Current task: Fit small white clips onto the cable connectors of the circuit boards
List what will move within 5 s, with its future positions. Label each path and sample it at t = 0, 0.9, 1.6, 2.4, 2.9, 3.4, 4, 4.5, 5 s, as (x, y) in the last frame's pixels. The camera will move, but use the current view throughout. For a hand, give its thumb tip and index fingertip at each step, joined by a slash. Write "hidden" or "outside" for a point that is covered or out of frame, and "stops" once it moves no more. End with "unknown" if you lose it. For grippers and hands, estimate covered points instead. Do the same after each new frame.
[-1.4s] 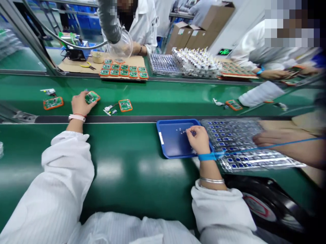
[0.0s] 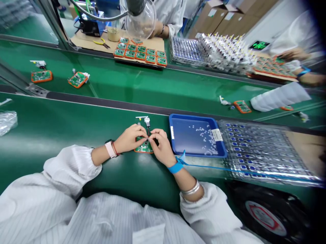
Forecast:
green circuit board in orange housing: (143, 145) (142, 146) (147, 143) (147, 145) (147, 144) (154, 108) (126, 79) stops
green circuit board in orange housing: (242, 106) (242, 106) (242, 106) (242, 106) (242, 106) (242, 106) (242, 106) (242, 106) (173, 89)
left hand: (147, 139)/(147, 140) (145, 140)/(145, 143) (148, 140)/(151, 138) (150, 139)/(150, 141) (148, 138)/(148, 138) (148, 113)/(145, 98) (155, 91)/(152, 86) (165, 97)/(164, 97) (161, 104)/(153, 95)
right hand: (150, 139)/(149, 142) (150, 140)/(149, 144) (193, 126)/(192, 128) (152, 140)/(151, 143) (153, 138)/(152, 142) (196, 125)/(195, 128) (194, 127)/(192, 129) stops

